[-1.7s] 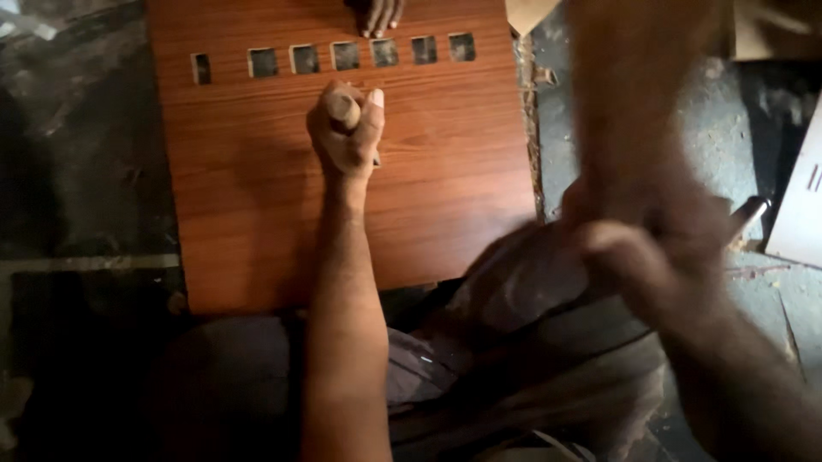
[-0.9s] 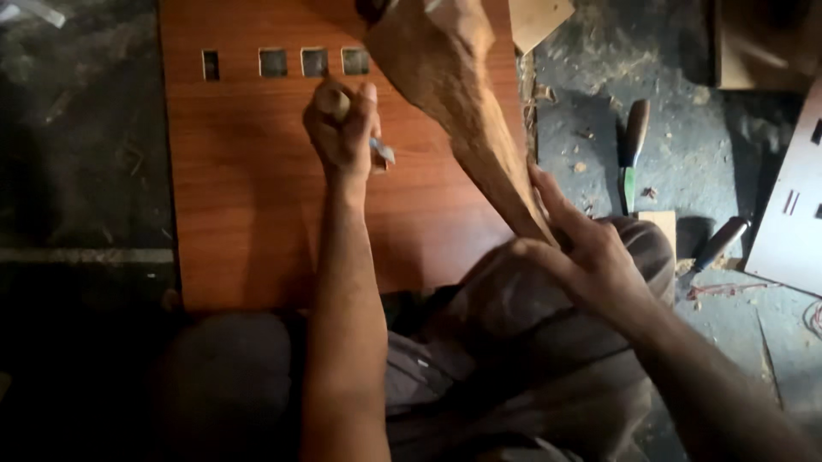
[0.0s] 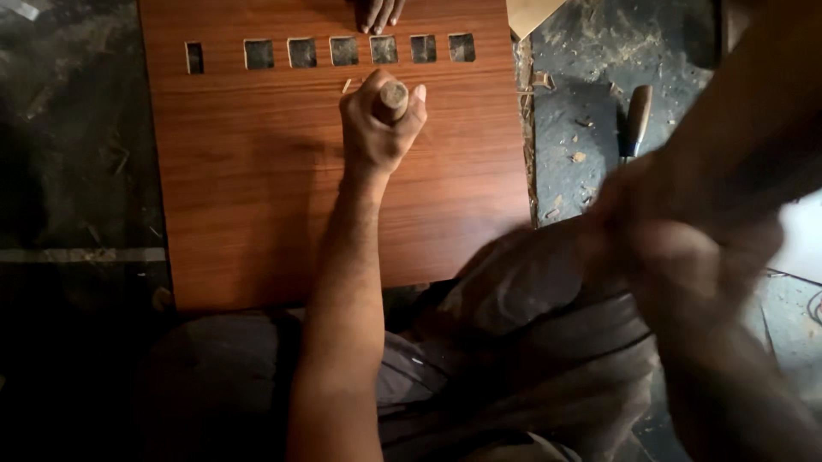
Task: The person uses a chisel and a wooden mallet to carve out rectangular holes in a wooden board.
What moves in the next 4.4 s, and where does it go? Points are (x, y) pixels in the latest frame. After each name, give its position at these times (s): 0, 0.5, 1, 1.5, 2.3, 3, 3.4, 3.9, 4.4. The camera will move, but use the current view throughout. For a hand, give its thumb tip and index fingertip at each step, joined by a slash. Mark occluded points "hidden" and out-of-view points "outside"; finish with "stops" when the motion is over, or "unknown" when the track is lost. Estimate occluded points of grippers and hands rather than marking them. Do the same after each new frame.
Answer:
wooden mallet: (751, 122) (472, 106) (496, 113) (553, 97) (478, 99) (496, 100) (730, 95) (452, 87) (516, 85)
wood-handled chisel with blue collar: (389, 113) (348, 106) (348, 110) (353, 93) (334, 95) (364, 99) (361, 88) (347, 95) (333, 100)
left hand: (419, 89)/(400, 110) (372, 60)/(351, 69) (358, 64)/(353, 82) (389, 66)/(372, 91) (359, 62)/(353, 81) (391, 67)/(375, 94) (391, 62)/(380, 77) (377, 52)/(365, 72) (333, 48)/(325, 64)
right hand: (590, 208)/(582, 187) (512, 241)/(540, 166) (529, 248)/(557, 177) (561, 246)/(596, 161) (506, 236)/(537, 158) (524, 239)/(559, 159) (626, 165)/(598, 137) (494, 212)/(523, 134) (540, 237)/(576, 151)

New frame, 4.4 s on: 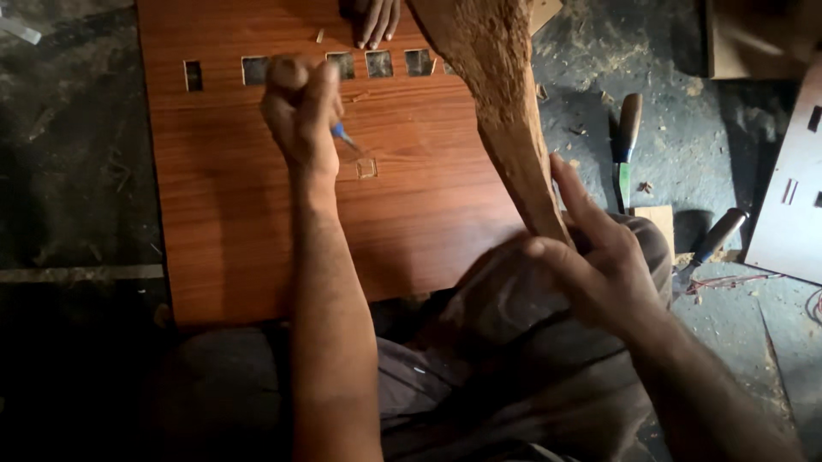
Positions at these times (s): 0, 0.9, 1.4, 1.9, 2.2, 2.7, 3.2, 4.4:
wooden mallet: (505, 100) (501, 123) (597, 104) (486, 98) (525, 94) (479, 121) (490, 127) (410, 117)
wood-handled chisel with blue collar: (326, 118) (347, 123) (380, 99) (355, 120) (369, 125) (347, 93) (345, 127) (339, 128)
left hand: (326, 68)/(318, 83) (363, 77)/(355, 105) (414, 83)/(393, 100) (378, 94)/(362, 116) (396, 105)/(379, 122) (366, 78)/(339, 51) (366, 71)/(353, 91) (334, 104)/(332, 106)
right hand: (533, 247)/(565, 163) (533, 266)/(569, 166) (519, 207)/(554, 138) (505, 217)/(552, 119) (490, 217)/(552, 119) (510, 246)/(537, 171) (520, 256)/(548, 178) (474, 235)/(492, 159)

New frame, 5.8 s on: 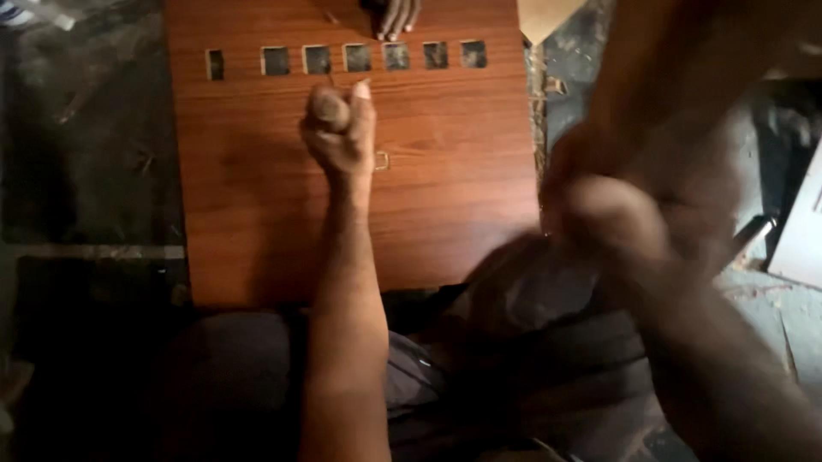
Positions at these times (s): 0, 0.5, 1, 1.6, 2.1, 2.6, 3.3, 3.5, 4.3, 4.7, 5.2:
wooden mallet: (668, 90) (440, 120) (394, 113) (553, 94) (560, 111) (430, 91) (573, 167) stops
wood-handled chisel with blue collar: (339, 126) (343, 109) (350, 108) (360, 106) (371, 91) (401, 122) (462, 181) (480, 174) (474, 75) (470, 90) (617, 70)
reddish-brown board with square holes: (360, 136) (360, 136) (360, 136) (360, 136) (360, 136) (360, 136) (360, 136) (360, 136) (334, 94) (328, 96) (340, 95)
left hand: (361, 84)/(356, 108) (368, 75)/(355, 92) (371, 97)/(352, 89) (367, 43)/(358, 70) (399, 57)/(389, 73) (415, 81)/(395, 84) (454, 73)/(450, 109) (404, 199)/(418, 230) (364, 223)/(368, 218) (365, 223)/(367, 218) (383, 227)/(391, 227)
right hand: (519, 199)/(551, 97) (494, 237)/(515, 151) (468, 224)/(482, 138) (557, 244)/(612, 155) (562, 245)/(610, 151) (489, 196)/(509, 136) (493, 213)/(494, 153) (469, 192)/(464, 183) (445, 74)/(446, 68) (457, 82)/(464, 74) (591, 66)/(605, 68)

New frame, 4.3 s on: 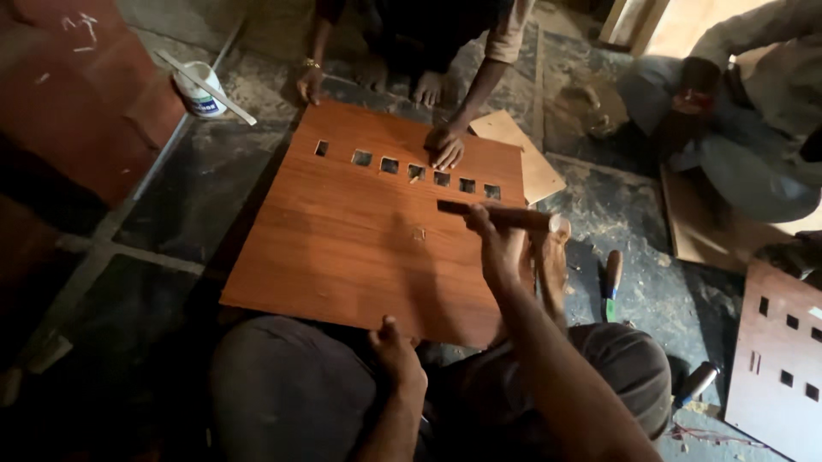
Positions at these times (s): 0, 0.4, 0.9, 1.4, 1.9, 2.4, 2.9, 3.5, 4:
wooden mallet: (552, 272) (552, 272) (552, 272) (552, 272) (552, 272) (552, 272) (558, 263) (601, 197) (490, 368)
wood-handled chisel with blue collar: (495, 216) (490, 226) (592, 242) (567, 262) (575, 269) (458, 247) (431, 210) (439, 221) (438, 205)
reddish-brown board with square holes: (392, 218) (388, 218) (395, 221) (390, 223) (396, 221) (435, 205) stops
left hand: (387, 314)/(389, 315) (387, 317)/(388, 316) (398, 329)/(404, 334) (389, 345)/(396, 349) (430, 349)/(425, 355) (468, 230)/(452, 234) (459, 199)/(444, 205) (468, 219)/(448, 220) (461, 188)/(446, 194)
right hand: (476, 211)/(476, 209) (483, 218)/(488, 216) (573, 236)/(584, 240) (556, 264)/(572, 266) (566, 274)/(579, 275) (487, 280)/(487, 268) (529, 296)/(558, 291) (544, 272)/(566, 243) (506, 439)/(501, 395)

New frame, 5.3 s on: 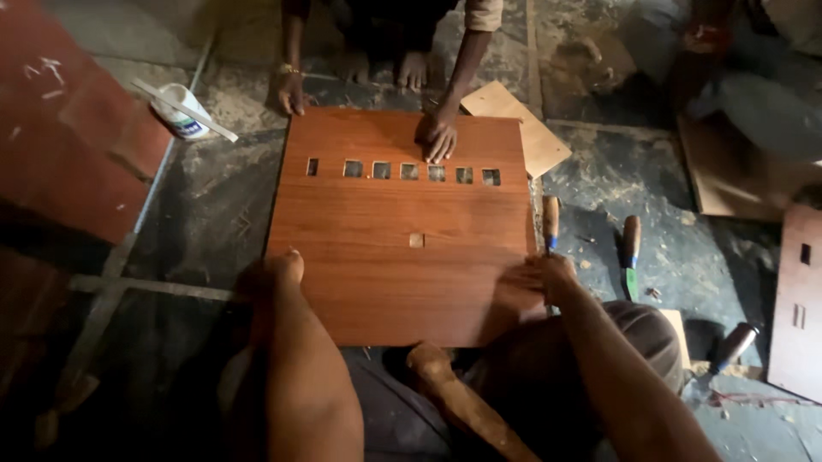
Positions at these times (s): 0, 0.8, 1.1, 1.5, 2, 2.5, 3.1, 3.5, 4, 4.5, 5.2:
wooden mallet: (469, 408) (469, 408) (469, 408) (469, 408) (469, 408) (469, 408) (469, 398) (486, 375) (461, 382) stops
wood-handled chisel with blue collar: (551, 244) (573, 231) (579, 235) (582, 234) (577, 236) (446, 261) (380, 293) (383, 300) (339, 268) (338, 276) (334, 252)
reddish-brown board with square holes: (402, 221) (430, 225) (434, 225) (436, 226) (438, 222) (448, 222) (448, 222) (448, 222) (448, 227) (442, 228) (452, 227)
left hand: (303, 264)/(280, 276) (344, 294)/(314, 287) (350, 295)/(321, 290) (349, 298)/(322, 296) (340, 295)/(313, 286) (463, 253)/(462, 251) (399, 264)/(397, 279) (411, 293)/(396, 260) (354, 261)/(324, 251) (352, 268)/(328, 257) (359, 236)/(337, 236)
right hand: (536, 257)/(527, 261) (555, 245)/(556, 250) (551, 255)/(563, 256) (552, 258)/(567, 256) (554, 256)/(572, 258) (465, 287)/(462, 284) (497, 443)/(478, 394) (506, 409)/(492, 385) (463, 293)/(464, 265) (445, 282)/(445, 251) (461, 373)/(467, 352)

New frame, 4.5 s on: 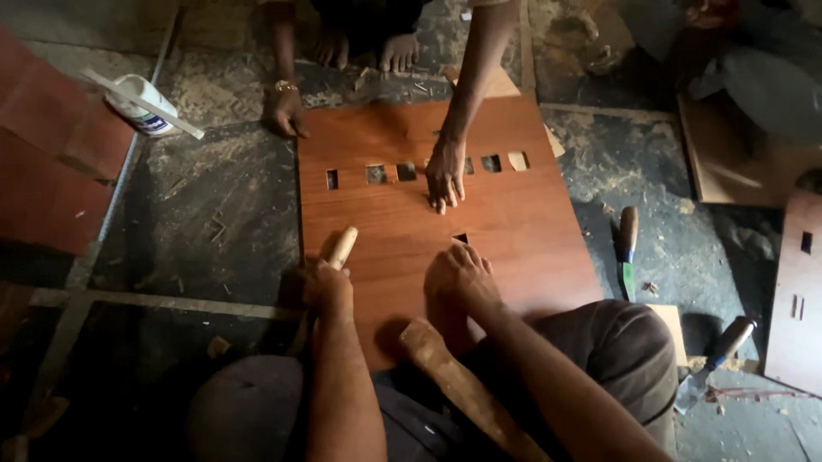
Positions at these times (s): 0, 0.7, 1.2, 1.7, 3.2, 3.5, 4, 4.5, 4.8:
wooden mallet: (462, 385) (462, 385) (472, 380) (505, 374) (516, 362) (664, 264) (472, 247) (537, 301) (545, 301)
wood-handled chisel with blue collar: (327, 276) (323, 257) (371, 235) (425, 226) (442, 227) (436, 235) (430, 237) stops
reddish-brown board with square holes: (439, 226) (455, 235) stops
left hand: (343, 267)/(316, 256) (349, 239)/(325, 238) (383, 211)/(375, 195) (448, 198)/(441, 202) (472, 219)/(452, 221) (468, 225)/(442, 235) (458, 239)/(450, 240) (446, 220)/(431, 233) (454, 226)/(436, 240)
right hand: (442, 280)/(442, 248) (463, 383)/(468, 359) (497, 426)/(490, 384) (520, 410)/(500, 379) (539, 403)/(525, 422) (640, 375)/(623, 356) (528, 322)/(544, 270) (560, 394)/(573, 344) (567, 395)/(572, 344)

